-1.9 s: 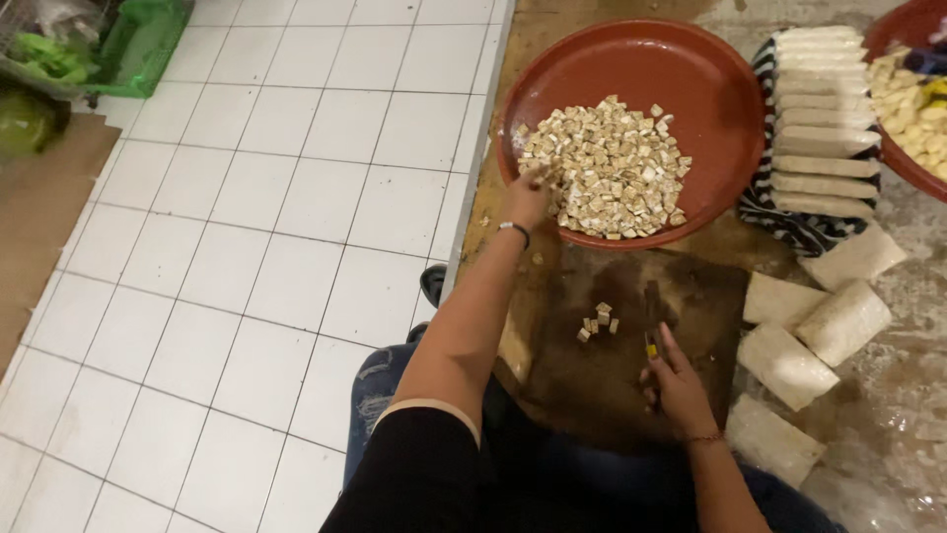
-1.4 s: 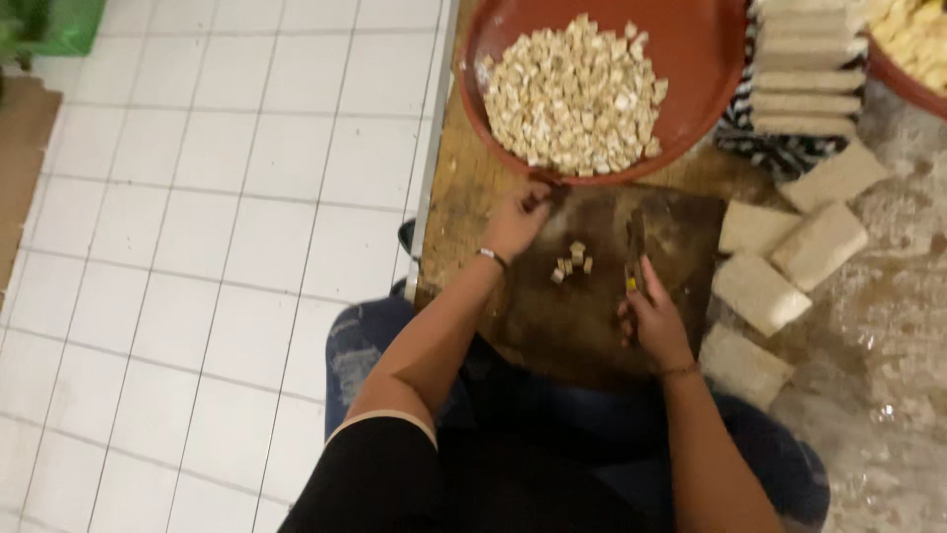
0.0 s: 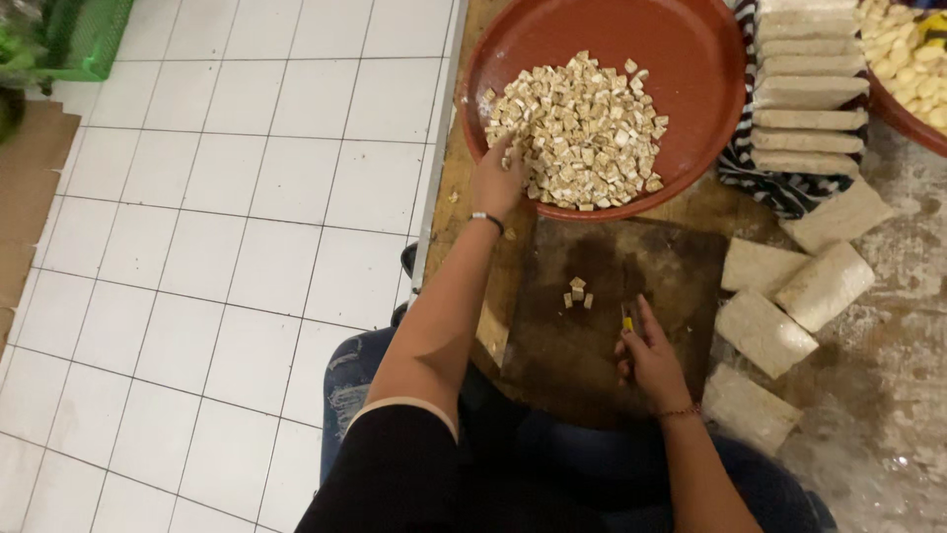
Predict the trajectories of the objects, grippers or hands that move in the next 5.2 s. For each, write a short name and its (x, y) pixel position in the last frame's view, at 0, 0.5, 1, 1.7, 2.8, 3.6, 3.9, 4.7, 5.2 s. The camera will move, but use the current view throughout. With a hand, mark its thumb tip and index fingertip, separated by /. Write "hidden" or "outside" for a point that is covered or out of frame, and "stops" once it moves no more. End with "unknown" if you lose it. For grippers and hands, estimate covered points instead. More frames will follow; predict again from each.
white tempeh block: (752, 409) (752, 409) (752, 409) (752, 409) (752, 409) (752, 409) (752, 409) (751, 429) (836, 376)
few tempeh cubes: (573, 290) (577, 288) (578, 286) (517, 165) hidden hidden hidden hidden hidden
pair of tempeh cubes: (584, 298) (584, 298) (584, 298) (584, 298) (577, 279) (604, 180) hidden hidden hidden
left hand: (520, 157)/(514, 129) (579, 298)/(584, 280) (572, 298)/(569, 287) (519, 161)/(513, 158) (572, 282)/(576, 270) (605, 176)/(611, 160) (759, 332)/(794, 322) (744, 434)/(778, 416) (814, 372)/(798, 350)
right hand: (626, 331)/(641, 297) (627, 328)/(642, 290) (625, 329)/(641, 290) (623, 340)/(639, 305) (622, 334)/(637, 298) (617, 341)/(635, 306) (583, 336)/(588, 307) (569, 335)/(570, 289) (561, 346)/(555, 304)

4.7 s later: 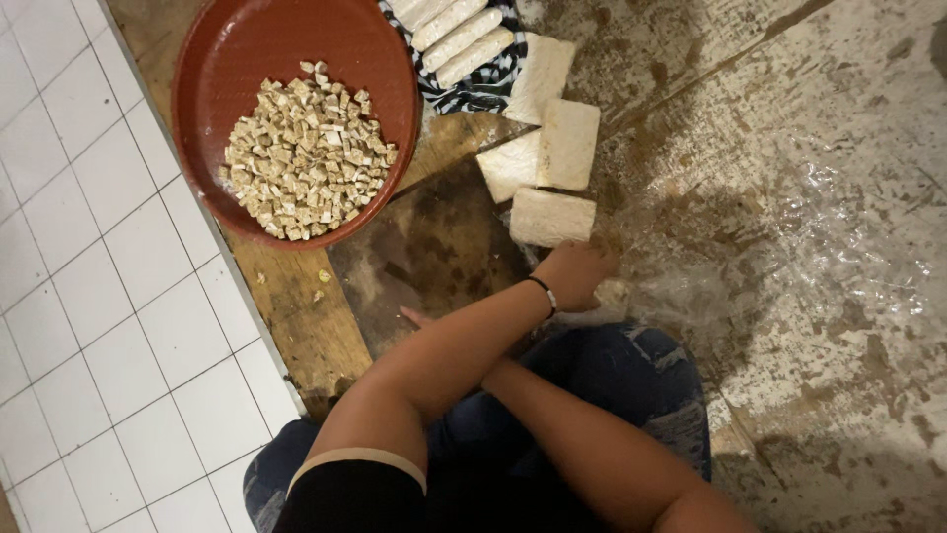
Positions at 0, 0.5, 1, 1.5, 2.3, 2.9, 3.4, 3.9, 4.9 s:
knife with yellow band: hidden hidden hidden (453, 292) (439, 329) (453, 332) (451, 326) (459, 306) (456, 302)
white tempeh block: (595, 298) (600, 224) (491, 234) (396, 321) (402, 325) (401, 329) (401, 331) (403, 325) (410, 331)
left hand: (595, 303)/(610, 271) (590, 229)/(576, 217) (475, 211)/(474, 197) (392, 312)/(361, 285) (405, 321)/(404, 317) (410, 337)/(383, 306) (413, 338)/(372, 302) (416, 335)/(378, 300) (418, 331)/(402, 308)
right hand: (396, 338)/(377, 298) (400, 350)/(377, 318) (428, 359)/(407, 335) (455, 310)/(435, 269) (475, 342)/(447, 317) (478, 347)/(454, 322) (478, 339)/(449, 315) (487, 321)/(461, 296) (486, 317)/(460, 289)

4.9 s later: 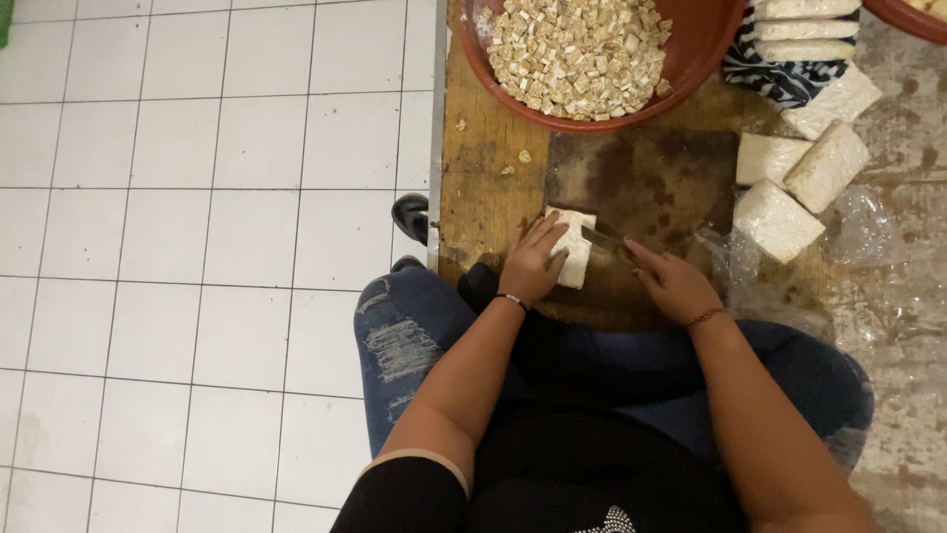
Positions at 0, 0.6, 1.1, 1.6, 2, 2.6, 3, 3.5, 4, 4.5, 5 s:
knife with yellow band: (616, 247) (604, 268) (593, 267) (617, 257) (597, 262) (648, 252) (612, 256) (633, 247) (608, 249) (702, 210) (643, 219)
left hand: (569, 252)/(568, 224) (562, 240)/(564, 238) (561, 242)/(563, 238) (562, 241)/(562, 237) (563, 244)/(566, 237) (565, 241)/(564, 240) (561, 243)/(565, 239) (571, 252)/(573, 248) (570, 256)/(574, 250) (565, 257)/(572, 250) (581, 241)/(577, 237)
right hand: (637, 274)/(628, 238) (635, 292)/(618, 259) (623, 296)/(608, 257) (643, 288)/(628, 251) (625, 287)/(609, 251) (668, 272)/(653, 238) (641, 284)/(620, 254) (657, 271)/(639, 240) (632, 270)/(613, 241) (695, 245)/(685, 211) (650, 254)/(646, 212)

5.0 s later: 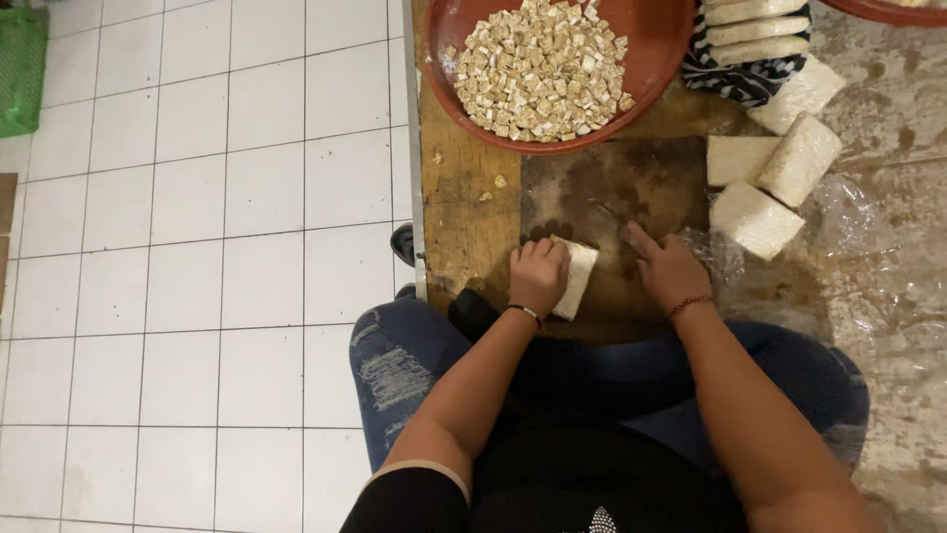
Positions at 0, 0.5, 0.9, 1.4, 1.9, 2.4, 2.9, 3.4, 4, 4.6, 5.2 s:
white tempeh block: (567, 277) (575, 274) (582, 300) (587, 306) (583, 299) (566, 305) (577, 316) (566, 312) (549, 325) (556, 303) (579, 303)
left hand: (567, 256)/(563, 253) (559, 274)/(559, 260) (564, 280)/(562, 279) (580, 295)/(579, 288) (575, 270)/(568, 268) (560, 258)/(551, 267) (573, 275)/(562, 278) (586, 274)/(568, 283) (571, 267)/(551, 278) (567, 264)/(544, 274) (594, 295)/(580, 279)
right hand: (638, 262)/(629, 222) (604, 266)/(596, 237) (581, 307)/(587, 257) (588, 308)/(591, 266) (581, 317)/(577, 280) (584, 307)/(575, 287) (592, 302)/(585, 299) (608, 283)/(603, 270) (575, 325)/(556, 316) (579, 302)/(591, 290) (611, 285)/(613, 266)

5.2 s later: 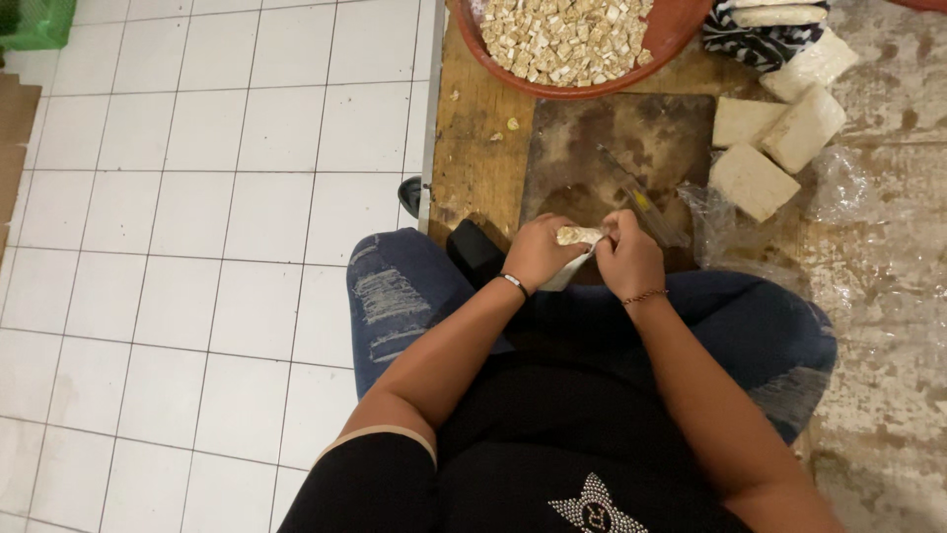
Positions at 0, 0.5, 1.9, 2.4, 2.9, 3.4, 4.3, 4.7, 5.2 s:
white tempeh block: (573, 255) (575, 254) (591, 231) (582, 237) (562, 216) (554, 224) (569, 238) (545, 209) (522, 199)
clear plastic wrapper: hidden hidden (603, 224) (597, 235) (580, 184) (589, 193) (625, 220) (664, 186) (834, 180)
left hand: (587, 247)/(576, 231) (581, 256)/(582, 227) (574, 252)/(579, 202) (577, 241)/(571, 226) (539, 204)/(540, 203) (531, 208)/(536, 208) (558, 231)/(558, 220) (523, 200)/(526, 195) (509, 193)/(506, 186)
right hand: (605, 239)/(610, 221) (606, 235)/(593, 232) (613, 215)/(611, 219) (610, 210)/(613, 221) (576, 236)/(587, 245) (617, 209)/(605, 221) (633, 194)/(633, 190) (705, 174)/(709, 150) (808, 180)/(812, 192)

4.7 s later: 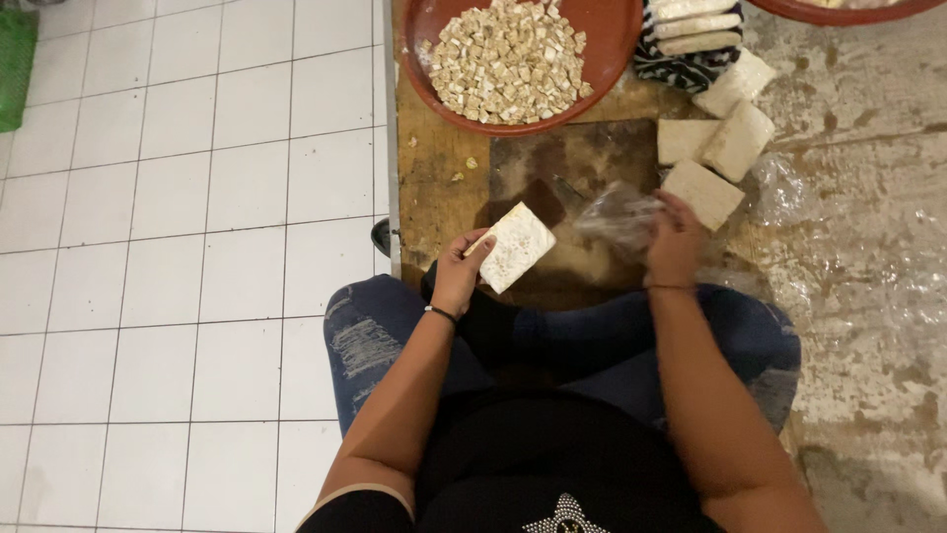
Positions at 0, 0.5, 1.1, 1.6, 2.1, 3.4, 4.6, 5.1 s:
knife with yellow band: (598, 223) (598, 223) (598, 222) (610, 221) (590, 226) (564, 243) (560, 237) (555, 231)
white tempeh block: (512, 246) (489, 238) (535, 232) (534, 245) (535, 230) stops
clear plastic wrapper: (618, 216) (774, 192) stops
left hand: (489, 240)/(491, 235) (475, 235)/(472, 228) (526, 258)/(534, 217) (522, 299)/(495, 227) (522, 270)/(496, 220) (561, 251)/(537, 205) (559, 255)/(539, 211) (552, 249)/(538, 212)
right hand: (656, 200)/(656, 178) (752, 194)/(758, 204) (607, 261)/(599, 225) (626, 249)/(617, 203) (603, 249)/(599, 203) (582, 270)/(567, 232) stops

